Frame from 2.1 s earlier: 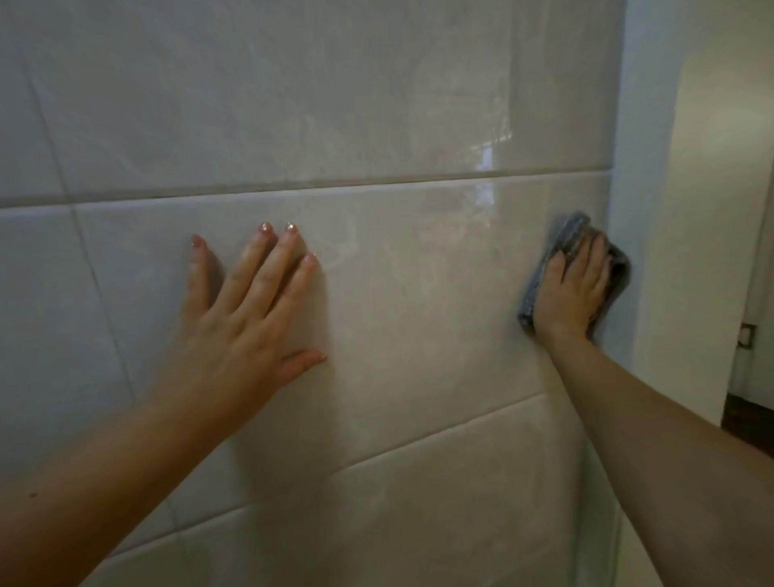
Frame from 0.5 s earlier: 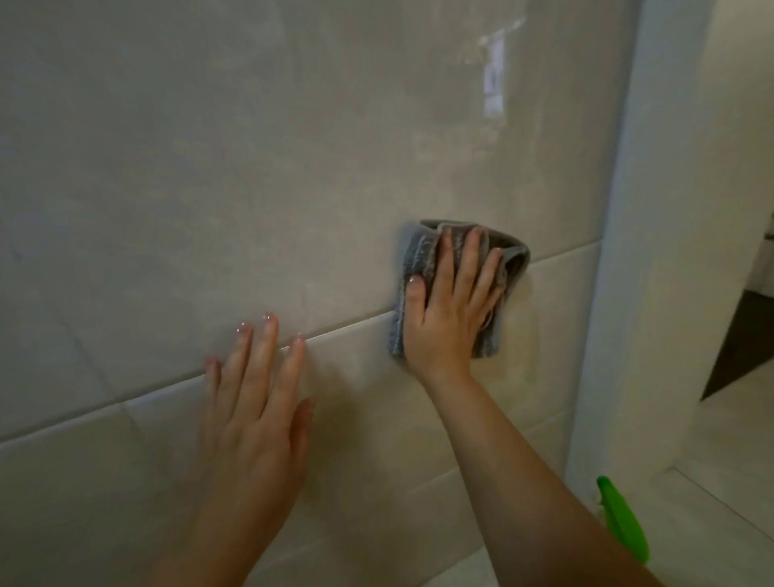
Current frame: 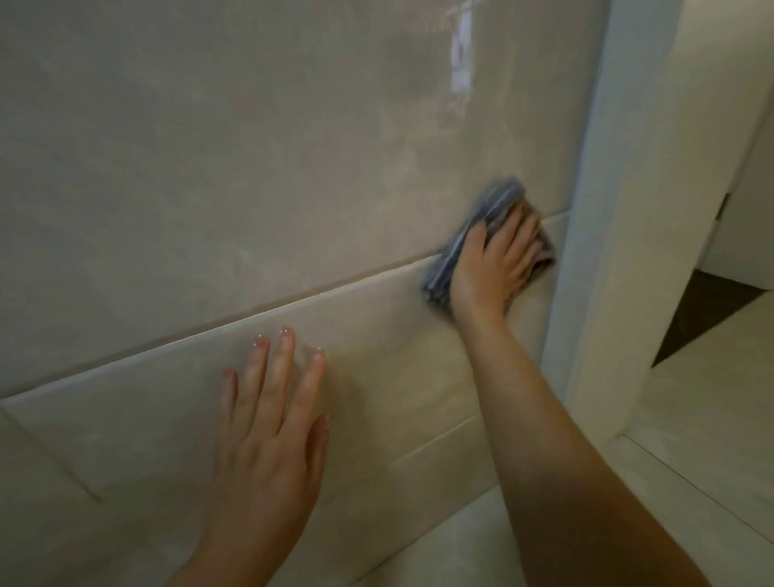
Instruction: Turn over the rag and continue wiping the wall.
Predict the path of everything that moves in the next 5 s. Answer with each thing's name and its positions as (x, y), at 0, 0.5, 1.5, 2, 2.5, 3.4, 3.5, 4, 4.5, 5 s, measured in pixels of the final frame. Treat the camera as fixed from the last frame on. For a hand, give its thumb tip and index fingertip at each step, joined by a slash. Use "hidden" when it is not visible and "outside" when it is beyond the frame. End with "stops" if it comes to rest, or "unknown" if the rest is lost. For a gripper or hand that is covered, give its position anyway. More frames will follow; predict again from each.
grey striped rag: (491, 247) (483, 340) (371, 335) (219, 407) (198, 408) (234, 498) (270, 509) (307, 450) (411, 452) (475, 391)
left hand: (315, 413)/(309, 353) (320, 411)/(311, 350) (153, 448)/(140, 384) outside outside (89, 553)/(90, 488) (106, 557)/(107, 490) (174, 535)/(177, 474) (228, 531)/(236, 473) (324, 495)/(307, 430)
right hand: (483, 227)/(520, 215) (501, 322)/(512, 324) (331, 334)/(364, 292) (145, 427)/(146, 367) (141, 437)/(133, 378) (202, 544)/(164, 525) (254, 540)/(207, 536) (271, 476)/(278, 433) (423, 426)/(445, 431) (488, 363)/(513, 360)

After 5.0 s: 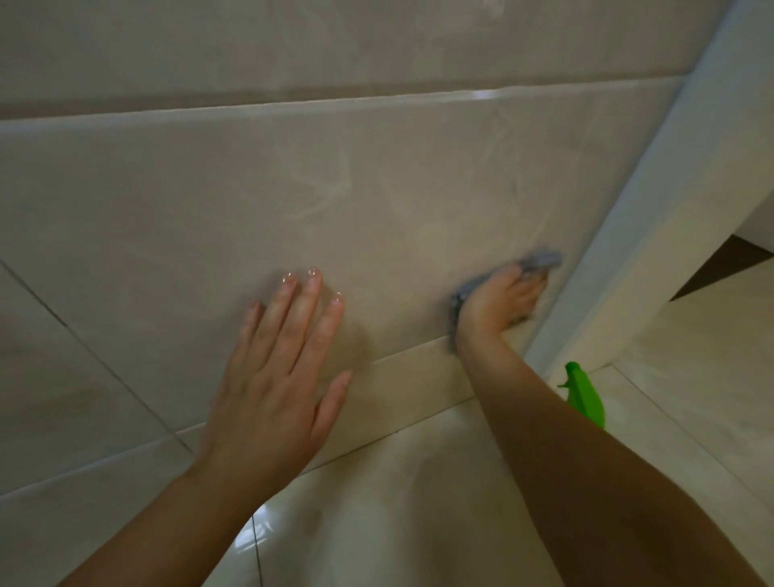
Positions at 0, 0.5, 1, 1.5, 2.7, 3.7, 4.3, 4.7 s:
grey striped rag: (501, 294) (514, 303) (328, 352) outside outside outside hidden outside
left hand: (343, 364)/(329, 290) (355, 358)/(344, 283) (58, 419)/(9, 324) outside unknown
right hand: (525, 263)/(549, 267) (544, 273)/(556, 284) (309, 330)/(356, 334) outside outside outside unknown

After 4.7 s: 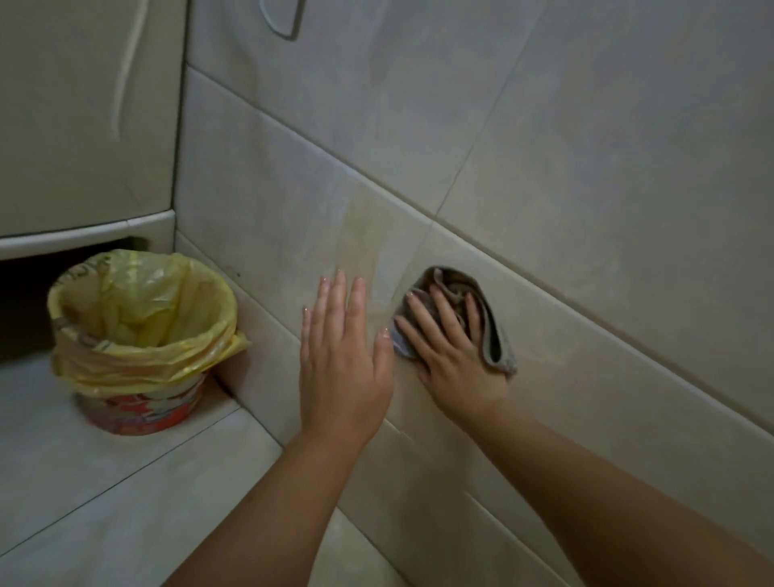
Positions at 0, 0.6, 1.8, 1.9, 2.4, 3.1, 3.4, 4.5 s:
grey striped rag: (452, 320) (411, 295) (376, 288) (393, 252) (341, 327) (395, 380) (449, 336) (582, 491)
left hand: (380, 331)/(356, 277) (328, 319)/(303, 271) (306, 318)/(277, 276) (313, 320)/(286, 277) (283, 327)/(257, 283) (331, 334)/(308, 288) (362, 354)/(342, 305) (439, 420)/(428, 360)
right hand: (425, 350)/(408, 309) (387, 327)/(372, 290) (361, 318)/(339, 285) (370, 282)/(356, 242) (324, 359)/(306, 332) (391, 415)/(364, 383) (423, 366)/(409, 326) (547, 496)/(536, 449)

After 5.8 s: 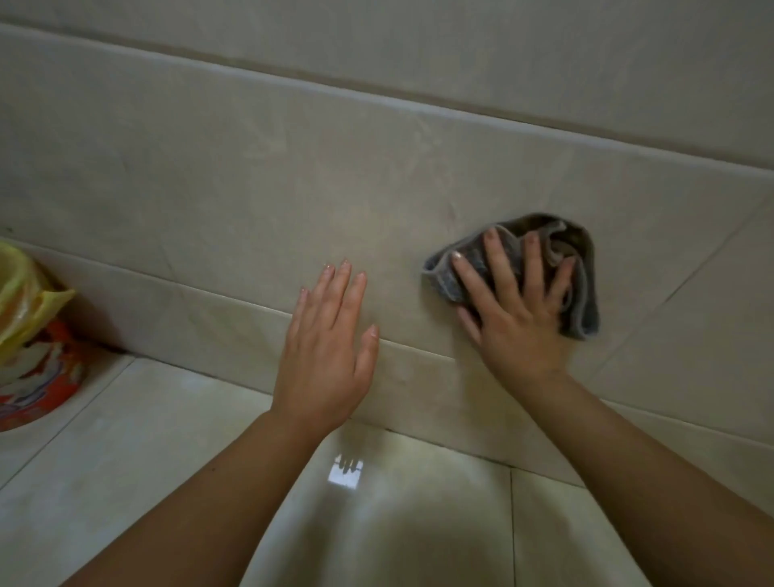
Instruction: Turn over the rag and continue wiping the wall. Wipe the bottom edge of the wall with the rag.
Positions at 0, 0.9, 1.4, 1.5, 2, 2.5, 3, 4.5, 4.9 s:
grey striped rag: (518, 272) (514, 356) (524, 338) (537, 357) (435, 307) (591, 329) (443, 330) (290, 357) (277, 372)
left hand: (367, 325)/(355, 273) (397, 335)/(385, 283) (391, 326)/(380, 274) (375, 322)/(363, 270) (359, 319)/(345, 266) (361, 310)/(347, 256) (352, 327)/(342, 278) (285, 283)/(304, 286) (198, 291)/(216, 292)
right hand: (462, 292)/(466, 246) (507, 376)/(484, 344) (489, 358)/(480, 322) (506, 370)/(496, 334) (421, 330)/(397, 296) (527, 344)/(543, 300) (418, 347)/(398, 306) (309, 381)/(280, 399) (355, 355)/(315, 370)

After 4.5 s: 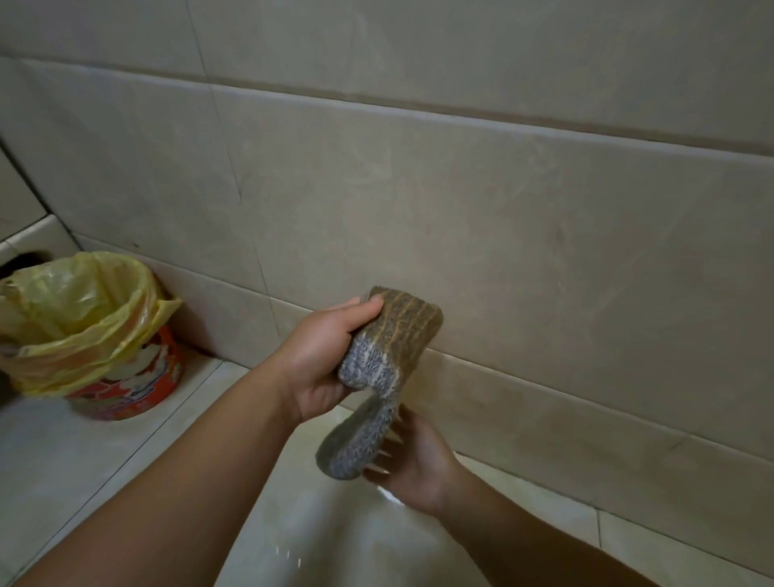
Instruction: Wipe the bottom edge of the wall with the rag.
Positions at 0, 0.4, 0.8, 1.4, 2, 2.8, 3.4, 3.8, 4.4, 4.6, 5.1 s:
grey striped rag: (381, 375) (368, 389) (387, 417) (405, 314) (346, 359) (267, 248) (171, 147) (232, 291) (242, 303) (309, 366) (298, 370)
left hand: (387, 305)/(404, 308) (303, 309)/(318, 310) (409, 338)/(422, 366) (270, 332)/(275, 322) (219, 330)/(213, 306) (197, 289)/(175, 259) (167, 275)/(140, 249) (151, 292)/(134, 269) (137, 315)/(117, 290) (138, 324)/(120, 299) (192, 332)/(178, 302)
right hand: (393, 399)/(364, 415) (441, 377)/(399, 389) (432, 355)/(377, 373) (383, 386)/(370, 315) (366, 376)/(333, 353) (263, 276)/(240, 249) (169, 194)/(146, 158) (225, 300)/(221, 282) (249, 339)/(235, 319) (322, 393)/(300, 375) (301, 399)/(278, 378)

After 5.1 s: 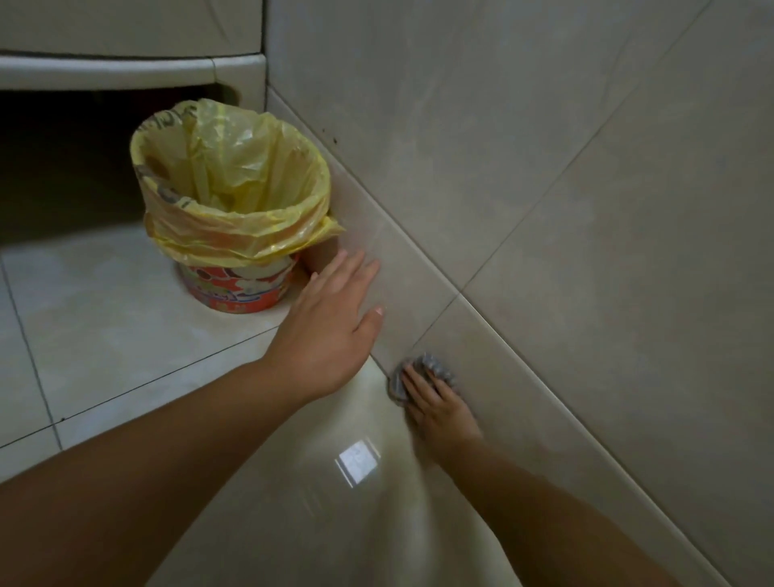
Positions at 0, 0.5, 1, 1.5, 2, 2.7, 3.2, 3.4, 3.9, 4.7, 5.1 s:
grey striped rag: (420, 380) (434, 351) (485, 346) (433, 414) (488, 397) (585, 493) (465, 426) (510, 502) (465, 456) (607, 570) (644, 573)
left hand: (378, 299)/(374, 249) (401, 315)/(395, 265) (415, 338)/(410, 281) (401, 346)/(392, 296) (451, 348)/(446, 292) (489, 375)/(485, 315) (459, 397)/(462, 335) (461, 389)/(465, 329) (475, 417)/(477, 358) (527, 479)/(526, 407) (572, 517)/(572, 439)
right hand: (407, 414)/(394, 374) (419, 400)/(405, 356) (472, 382)/(457, 333) (427, 450)/(414, 410) (490, 437)/(473, 393) (601, 539)/(556, 472) (464, 471)/(448, 428) (522, 557)/(506, 510) (472, 506)/(459, 466) outside/(580, 544) outside/(623, 560)

